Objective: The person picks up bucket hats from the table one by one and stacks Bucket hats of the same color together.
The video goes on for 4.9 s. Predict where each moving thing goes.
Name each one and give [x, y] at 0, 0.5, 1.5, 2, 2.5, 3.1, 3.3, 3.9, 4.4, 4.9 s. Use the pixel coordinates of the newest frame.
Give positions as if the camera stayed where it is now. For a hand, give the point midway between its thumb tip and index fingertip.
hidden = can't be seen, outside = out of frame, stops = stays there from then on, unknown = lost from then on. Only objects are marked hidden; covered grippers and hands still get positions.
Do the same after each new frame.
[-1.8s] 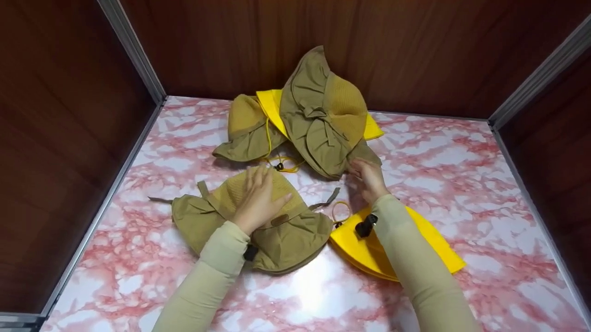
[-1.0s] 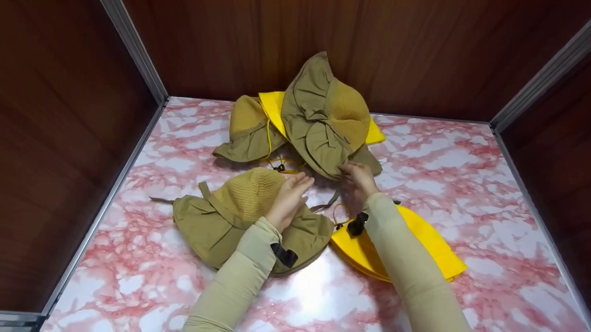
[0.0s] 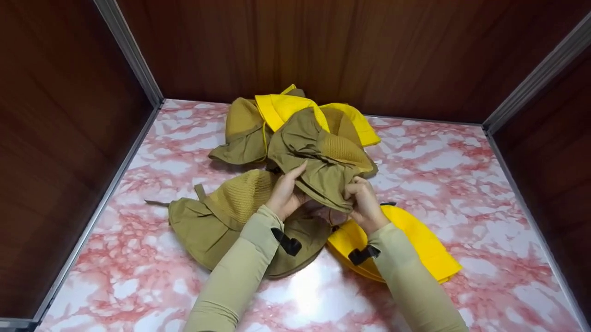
khaki bucket hat with bow: [321, 157] [318, 157] [313, 147] [319, 152] [322, 164] [319, 163] [319, 163] [318, 162] [318, 165] [320, 168]
left hand: [317, 161] [323, 171] [332, 181] [303, 160] [296, 161] [293, 162] [292, 163] [292, 164] [292, 167] [284, 162]
right hand: [354, 189] [354, 188] [359, 184] [374, 191] [388, 195] [391, 176] [388, 179] [379, 181] stops

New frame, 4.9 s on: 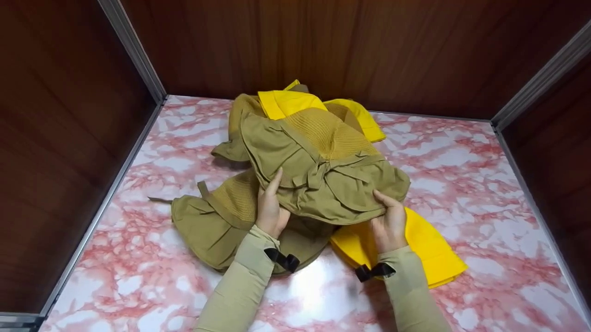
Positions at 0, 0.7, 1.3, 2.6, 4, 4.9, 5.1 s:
khaki bucket hat with bow: [323, 166] [318, 185] [302, 194] [249, 210] stops
left hand: [286, 159] [270, 176] [224, 178] [178, 194] [168, 199] [262, 193] [266, 199]
right hand: [383, 184] [386, 186] [372, 191] [326, 214] [321, 210] [289, 203] [281, 212]

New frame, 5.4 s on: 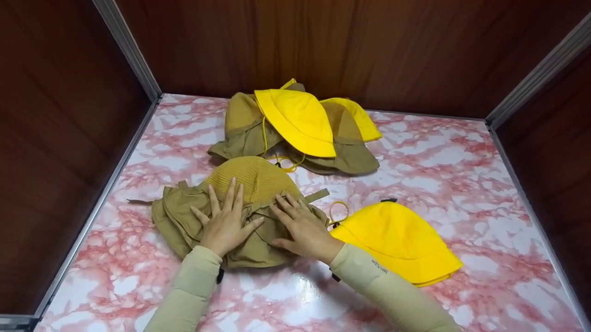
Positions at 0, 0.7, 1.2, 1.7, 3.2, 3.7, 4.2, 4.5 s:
yellow bucket hat: [298, 121] [298, 121] [298, 121] [298, 121] [298, 121] [302, 122] [309, 130] [314, 133]
left hand: [258, 198] [258, 200] [259, 202] [259, 201] [306, 163] [303, 146] [301, 136] [301, 138]
right hand: [276, 219] [278, 225] [287, 201] [340, 151] [337, 149] [343, 147] [354, 153] [362, 157]

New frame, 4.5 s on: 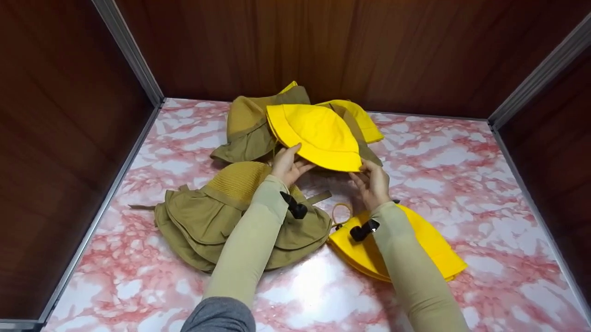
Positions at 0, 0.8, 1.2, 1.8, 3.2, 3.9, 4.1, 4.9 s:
yellow bucket hat: [316, 136] [327, 134] [340, 138] [353, 149] [373, 176] [385, 199] [389, 211] [404, 238]
left hand: [303, 140] [326, 148] [343, 156] [335, 156] [331, 167] [335, 173] [344, 183] [359, 206]
right hand: [364, 159] [372, 150] [374, 146] [383, 155] [429, 179] [445, 197] [445, 205] [452, 228]

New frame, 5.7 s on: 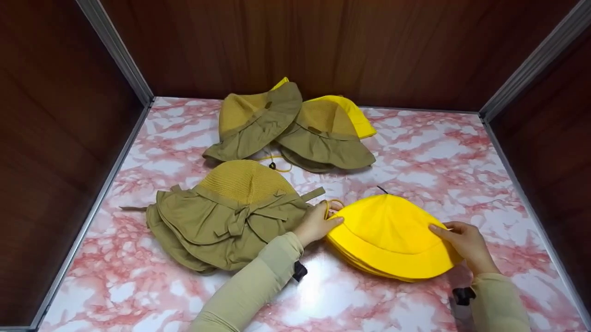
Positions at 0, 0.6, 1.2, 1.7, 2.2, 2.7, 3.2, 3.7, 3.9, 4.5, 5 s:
left hand: [347, 211] [340, 204] [375, 230] [371, 232] unknown
right hand: [437, 224] [436, 221] [396, 224] unknown

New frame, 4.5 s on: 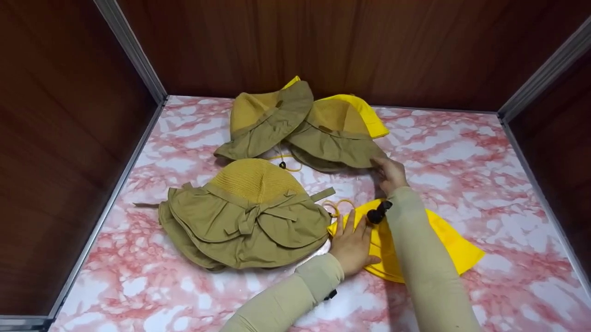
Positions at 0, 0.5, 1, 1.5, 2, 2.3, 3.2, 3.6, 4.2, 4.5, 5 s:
khaki bucket hat with mesh crown: [334, 136] [337, 140] [337, 140] [340, 142] [342, 147] [343, 150] [370, 156] [376, 153] [368, 142] [361, 144] [360, 151]
left hand: [379, 239] [378, 241] [373, 233] [334, 165] [336, 156] [336, 158] [358, 156] [363, 156] [360, 153] [360, 160] [348, 163]
right hand: [377, 154] [381, 158] [384, 157] [390, 156] [393, 158] [401, 156] unknown

